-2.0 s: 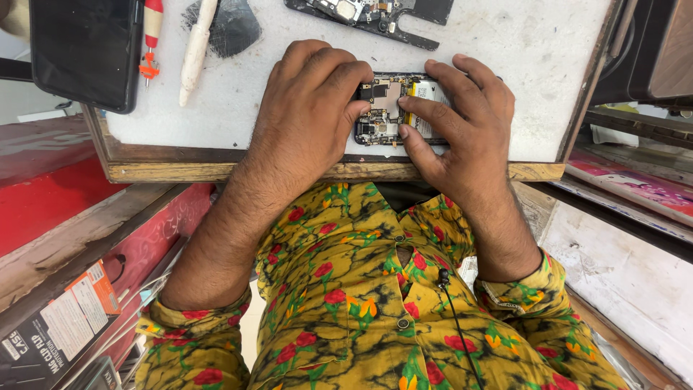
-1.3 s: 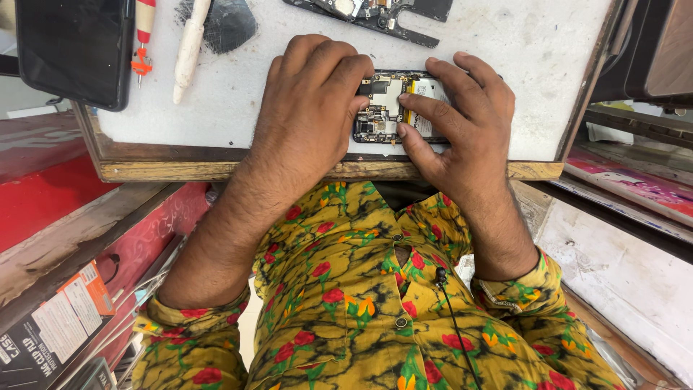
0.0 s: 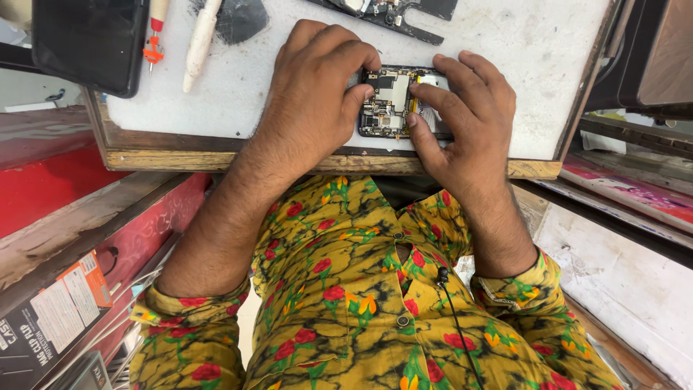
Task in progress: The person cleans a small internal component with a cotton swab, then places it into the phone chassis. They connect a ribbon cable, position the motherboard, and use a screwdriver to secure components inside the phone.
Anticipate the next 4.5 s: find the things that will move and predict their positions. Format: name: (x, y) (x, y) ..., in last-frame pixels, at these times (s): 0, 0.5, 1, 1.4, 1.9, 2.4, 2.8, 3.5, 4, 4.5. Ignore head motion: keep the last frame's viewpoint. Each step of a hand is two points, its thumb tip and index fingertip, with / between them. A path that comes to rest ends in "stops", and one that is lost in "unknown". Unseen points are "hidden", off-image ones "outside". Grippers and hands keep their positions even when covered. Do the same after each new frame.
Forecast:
left hand: (367, 95)/(370, 66) (368, 90)/(373, 68) (364, 100)/(373, 75) (390, 150)/(388, 106) (406, 144)/(402, 100) (397, 140)/(399, 99) (393, 131)/(394, 97) (359, 131)/(367, 100) (361, 105)/(365, 57) (403, 93)/(399, 56)
right hand: (415, 119)/(417, 90) (419, 112)/(420, 94) (417, 115)/(416, 87) (434, 103)/(430, 88) (423, 113)/(415, 88) (415, 109)/(424, 98) (420, 110)/(423, 95) (407, 122)/(407, 103) (405, 130)/(415, 91) (407, 125)/(436, 68)

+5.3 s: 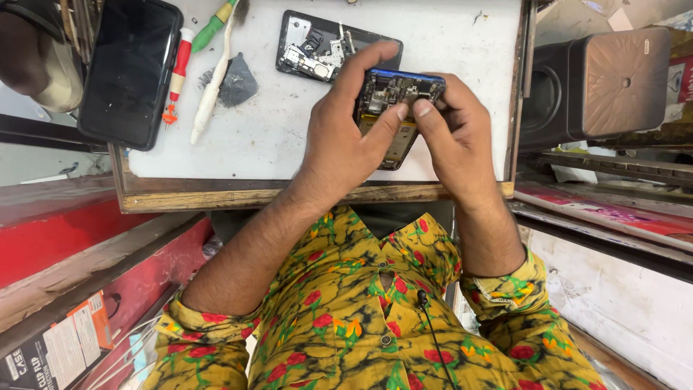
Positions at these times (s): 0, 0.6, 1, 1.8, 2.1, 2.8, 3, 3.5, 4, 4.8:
opened phone chassis with battery and motherboard: (394, 117) (401, 117) (401, 111) (404, 112) (402, 114) (401, 115) (403, 115) (408, 113) (434, 115) (413, 111)
left hand: (400, 107)/(385, 44) (377, 113)/(379, 62) (383, 95)/(383, 70) (386, 80)/(387, 65) (392, 84)/(392, 58) (396, 82)/(396, 76) (402, 95)/(403, 68) (411, 87)/(404, 64) (446, 111)/(439, 73) (379, 123)/(384, 87)
right hand: (420, 104)/(411, 91) (433, 94)/(418, 85) (433, 94)/(421, 87) (422, 100)/(422, 92) (425, 108)/(424, 94) (424, 108)/(425, 95) (425, 108)/(426, 94) (427, 107)/(427, 94) (455, 109)/(458, 112) (457, 91)/(444, 81)

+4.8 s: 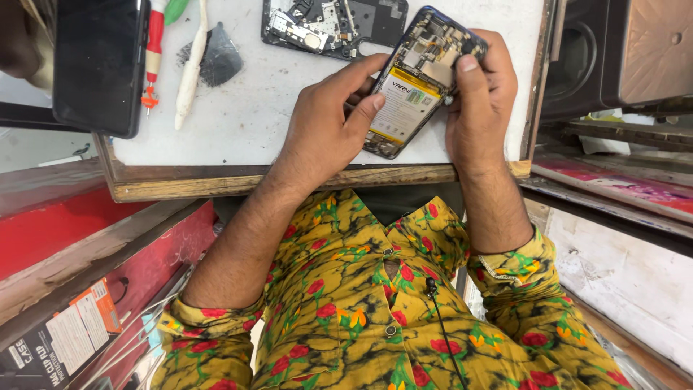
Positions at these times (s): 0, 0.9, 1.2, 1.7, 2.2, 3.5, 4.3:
opened phone chassis with battery and motherboard: (417, 83) (336, 115) stops
small component with copper ribbon connector: hidden hidden hidden (384, 50) (399, 69) (400, 73) (393, 91)
left hand: (379, 98)/(385, 56) (316, 50)/(326, 32) (319, 48)/(321, 43) (377, 53)/(382, 41) (391, 72)/(398, 57) (397, 67)/(395, 63) (389, 87)/(383, 85)
right hand: (470, 59)/(455, 47) (462, 52)/(453, 44) (457, 58)/(451, 52) (417, 72)/(417, 56) (401, 80)/(408, 70) (413, 83)/(415, 77) (412, 130)/(405, 107)

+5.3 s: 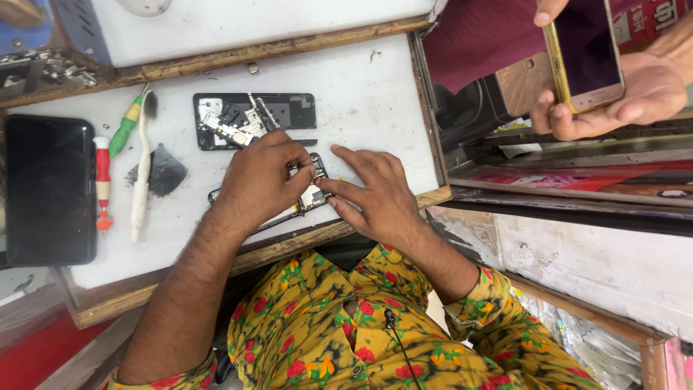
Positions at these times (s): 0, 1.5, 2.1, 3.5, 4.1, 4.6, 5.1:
left hand: (310, 170)/(304, 167) (297, 185)/(304, 163) (294, 195)/(302, 169) (290, 195)/(303, 169) (244, 215)/(248, 194) (280, 231)/(284, 204) (279, 232)/(285, 194)
right hand: (333, 205)/(321, 183) (333, 210)/(322, 188) (333, 205)/(321, 188) (338, 210)/(326, 191) (497, 251)/(483, 230) unknown

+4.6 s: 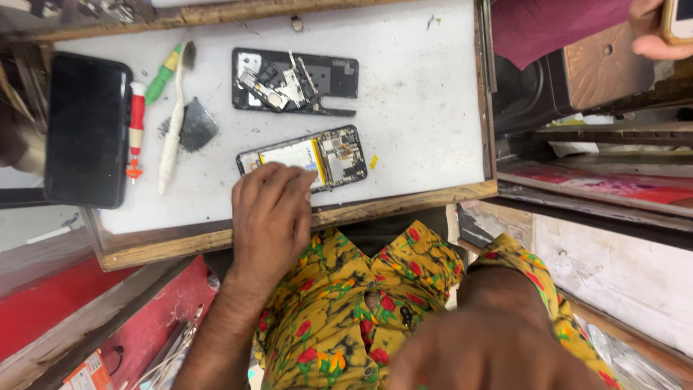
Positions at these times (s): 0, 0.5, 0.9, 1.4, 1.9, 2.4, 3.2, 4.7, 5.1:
left hand: (303, 199)/(311, 171) (303, 199)/(314, 160) (301, 192)/(310, 152) (310, 184)/(318, 148) (308, 194)/(323, 160) (311, 190)/(323, 161) (321, 186)/(328, 157) (328, 197)/(332, 175) (333, 195)/(330, 173)

